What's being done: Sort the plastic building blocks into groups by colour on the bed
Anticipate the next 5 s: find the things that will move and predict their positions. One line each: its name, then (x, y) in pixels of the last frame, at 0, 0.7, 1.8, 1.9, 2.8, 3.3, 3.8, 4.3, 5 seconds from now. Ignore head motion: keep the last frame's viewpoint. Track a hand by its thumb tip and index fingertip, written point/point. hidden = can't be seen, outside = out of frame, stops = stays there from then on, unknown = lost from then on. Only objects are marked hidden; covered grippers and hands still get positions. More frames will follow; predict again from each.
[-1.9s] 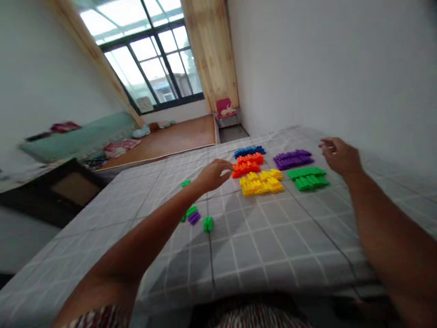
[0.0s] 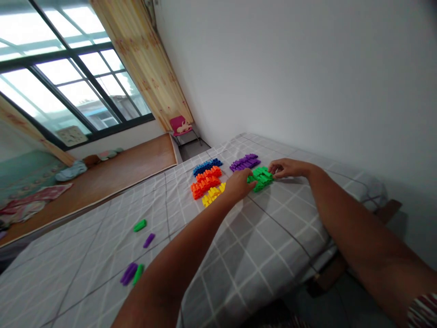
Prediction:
green building block: (140, 225) (140, 225) (143, 230) (142, 234) (209, 181) (253, 167) hidden hidden hidden
green building block: (138, 274) hidden (139, 274) (139, 277) (267, 162) (265, 167) hidden hidden hidden
purple building block: (159, 272) (159, 272) (159, 272) (159, 272) (159, 272) (159, 272) (159, 272) (159, 272) (166, 259)
purple building block: (129, 273) (129, 273) (129, 273) (129, 273) (129, 273) (129, 273) (129, 273) (129, 273) (136, 264)
left hand: (256, 183)/(253, 176) (237, 179)/(237, 175) (146, 234)/(150, 226) (145, 236)/(150, 225) (211, 186)/(211, 179) (257, 171)/(255, 165) (234, 171)/(236, 170) (128, 254)/(134, 248) (136, 275)/(143, 258)
right hand: (274, 178)/(270, 175) (271, 167)/(273, 169) (143, 287)/(140, 271) (146, 284)/(140, 273) (268, 165)/(264, 160) (264, 164)/(262, 163) (268, 154)/(267, 156) (235, 161)/(233, 157) (169, 271)/(159, 265)

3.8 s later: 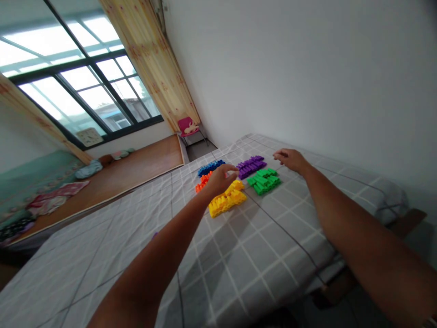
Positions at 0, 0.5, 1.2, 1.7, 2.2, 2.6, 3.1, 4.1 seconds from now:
purple building block: (166, 270) (166, 270) (171, 257) (246, 156) (257, 161) hidden hidden hidden
purple building block: (132, 275) (132, 275) (142, 262) (176, 219) (236, 170) hidden hidden hidden
left hand: (237, 174)/(239, 173) (133, 253)/(139, 247) (141, 272)/(148, 256) (177, 226)/(180, 216) (239, 174)/(237, 169) (248, 172)/(243, 166) (181, 196)/(182, 194) (155, 244)/(160, 234)
right hand: (273, 156)/(273, 158) (238, 164)/(236, 160) (172, 271)/(162, 265) (243, 164)/(242, 156) (258, 168)/(251, 162) (256, 168)/(249, 161) (255, 167)/(243, 167) (220, 172)/(221, 169)

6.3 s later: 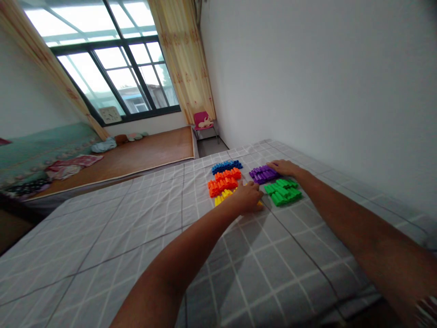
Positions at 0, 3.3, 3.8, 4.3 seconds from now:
pile of yellow blocks: (238, 200) (68, 280) stops
pile of purple blocks: (264, 174) (239, 204) hidden hidden
pile of green blocks: (283, 191) (282, 194) (220, 213) (221, 212)
left hand: (264, 209)/(261, 199) (201, 235)/(209, 220) (203, 244)/(206, 239) (229, 245)/(235, 227)
right hand: (267, 165)/(269, 166) (276, 176)/(276, 171) (209, 190)/(201, 185) (211, 189)/(212, 190)

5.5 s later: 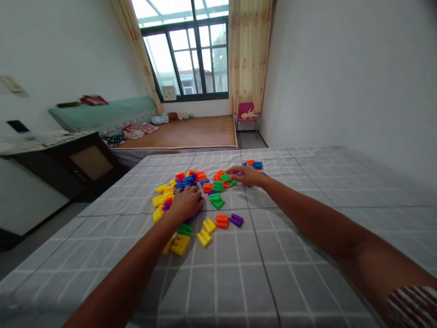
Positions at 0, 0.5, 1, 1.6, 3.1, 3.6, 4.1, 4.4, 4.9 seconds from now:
pile of mixed-colour blocks: (201, 199) (192, 197) (187, 204) (182, 203) (186, 208) (175, 209) (180, 207) (184, 210) (215, 205)
left hand: (203, 200)/(200, 198) (238, 225)/(243, 221) (190, 199)/(192, 198) (223, 207)/(228, 205) unknown
right hand: (231, 177)/(226, 171) (230, 174)/(229, 168) (243, 178)/(239, 171) (222, 187)/(214, 175) (222, 217)/(213, 194) (176, 191)/(175, 182) (183, 167)/(186, 168) (180, 175)/(185, 175) (230, 179)/(234, 181)

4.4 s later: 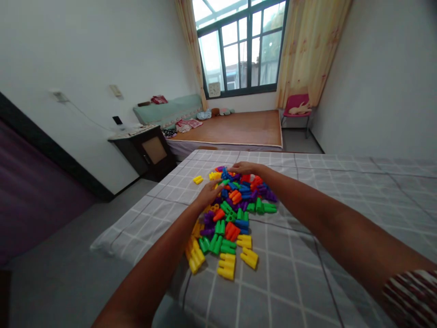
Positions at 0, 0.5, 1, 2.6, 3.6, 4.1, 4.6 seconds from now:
pile of mixed-colour blocks: (229, 210) (265, 215) (253, 228) (285, 213) (276, 212) (279, 218) (280, 215)
left hand: (224, 185)/(225, 180) (288, 202)/(293, 189) (197, 266)/(206, 219) (211, 175)/(209, 172) (239, 165)/(237, 168) (267, 183)/(270, 181) (224, 245)/(227, 210)
right hand: (227, 173)/(230, 173) (288, 189)/(290, 191) (237, 196)/(231, 194) (248, 250)/(247, 243) (314, 183)/(308, 183) (312, 186)/(305, 189) (333, 223)/(308, 192)

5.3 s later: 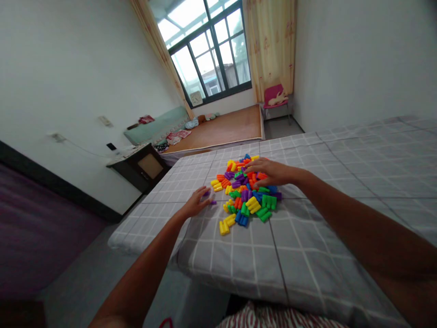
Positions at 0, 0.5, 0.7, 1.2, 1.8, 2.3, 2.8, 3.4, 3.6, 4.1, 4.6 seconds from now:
pile of mixed-colour blocks: (246, 191) (248, 187) (248, 186) (250, 189) (253, 192) (255, 189) (252, 186) (246, 186) (243, 181) (243, 185) (241, 185)
left hand: (213, 199)/(213, 189) (238, 234)/(237, 201) (238, 216)/(240, 196) (228, 177)/(231, 176) (250, 158)/(251, 159) (253, 196)/(257, 181) (243, 189)/(247, 179) (272, 213)/(280, 200) (259, 204)/(268, 197) (276, 213)/(282, 213) (276, 211)/(281, 210)
right hand: (256, 190)/(243, 177) (253, 175)/(245, 172) (255, 173)/(249, 161) (265, 178)/(258, 168) (269, 163)/(268, 159) (263, 179)/(255, 172) (268, 172)/(265, 169) (272, 169)/(275, 172) (265, 173)/(264, 173) (265, 165)/(262, 163) (285, 152)/(285, 153)

